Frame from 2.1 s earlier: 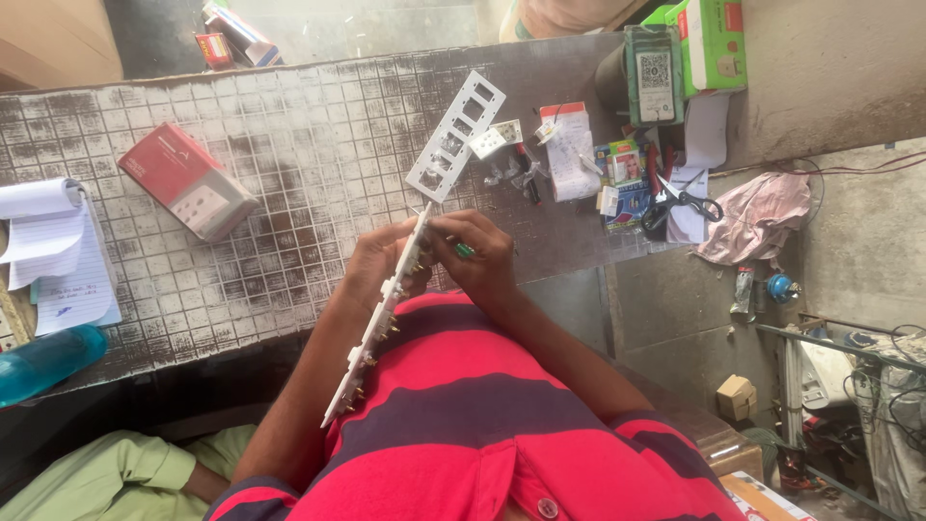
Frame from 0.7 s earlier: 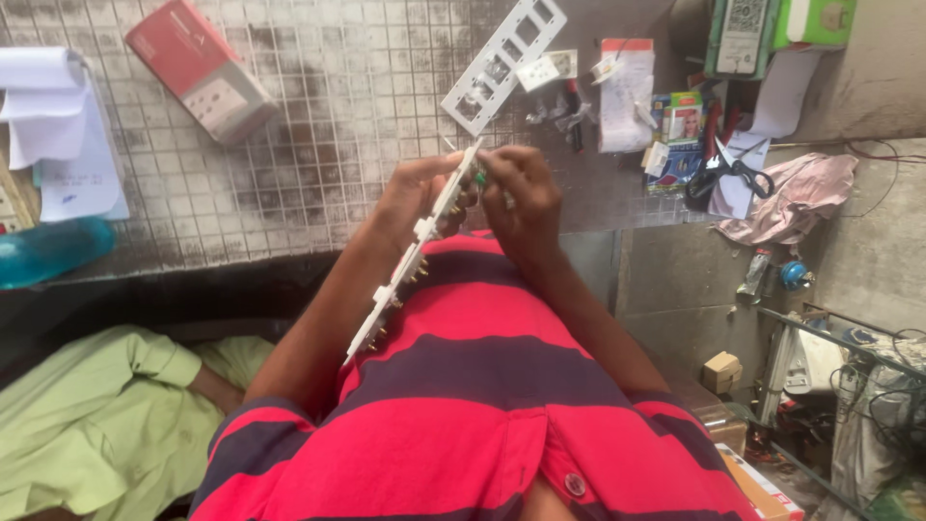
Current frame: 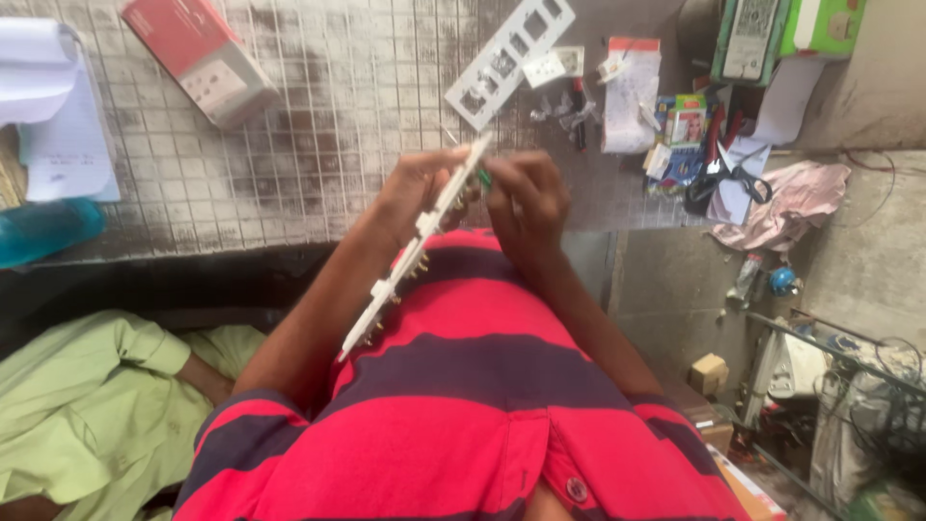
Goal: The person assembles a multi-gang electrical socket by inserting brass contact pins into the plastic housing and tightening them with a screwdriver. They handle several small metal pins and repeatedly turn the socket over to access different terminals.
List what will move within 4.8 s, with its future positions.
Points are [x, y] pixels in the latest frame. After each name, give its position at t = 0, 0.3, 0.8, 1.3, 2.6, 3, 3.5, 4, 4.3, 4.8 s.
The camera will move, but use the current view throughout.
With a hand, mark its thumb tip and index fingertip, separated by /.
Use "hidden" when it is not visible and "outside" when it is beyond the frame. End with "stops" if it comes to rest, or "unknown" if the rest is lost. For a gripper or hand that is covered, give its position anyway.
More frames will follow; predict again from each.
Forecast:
white multi-gang socket panel: [415, 246] [416, 246] [413, 248] [373, 174] [389, 159] stops
left hand: [462, 151]/[477, 172] [462, 147]/[474, 176] [459, 147]/[471, 174] [401, 105]/[390, 96] [481, 175]/[483, 167] [481, 132]/[484, 136] [461, 109]/[489, 110] [502, 155]/[500, 146] [501, 138]/[481, 142] [381, 112]/[369, 93]
right hand: [502, 177]/[491, 159] [508, 170]/[494, 152] [500, 169]/[491, 153] [548, 138]/[542, 132] [482, 185]/[483, 180] [472, 181]/[471, 181] [468, 178]/[469, 176] [492, 155]/[497, 152] [507, 152]/[515, 152] [452, 144]/[454, 147]

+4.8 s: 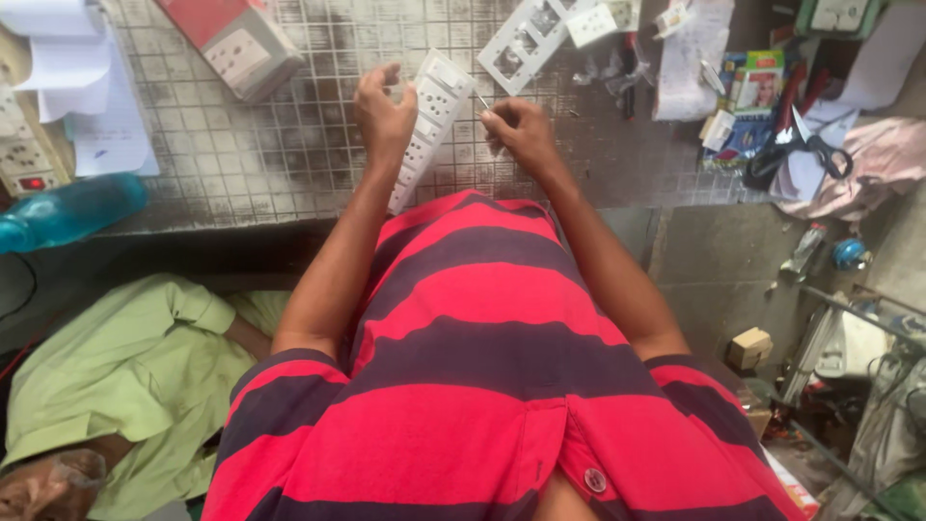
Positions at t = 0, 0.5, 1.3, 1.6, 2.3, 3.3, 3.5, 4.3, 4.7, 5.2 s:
white multi-gang socket panel: [424, 130] [417, 121] [426, 131] [421, 140] [434, 142] [469, 258] [466, 258] [456, 292] [462, 306] [468, 295]
left hand: [409, 79]/[397, 59] [438, 69]/[429, 58] [452, 81]/[445, 65] [452, 88]/[445, 63] [440, 100]/[437, 88] [452, 273]/[465, 264] [459, 274]/[469, 264] [478, 266]/[494, 253] [480, 272]/[494, 261] [475, 273]/[490, 261]
right hand: [485, 113]/[486, 116] [438, 65]/[444, 72] [444, 77]/[448, 68] [438, 81]/[441, 59] [445, 91]/[443, 78] [529, 97]/[533, 96] [524, 225]/[530, 220] [504, 264]/[501, 247] [503, 256]/[509, 249] [507, 251]/[505, 244]

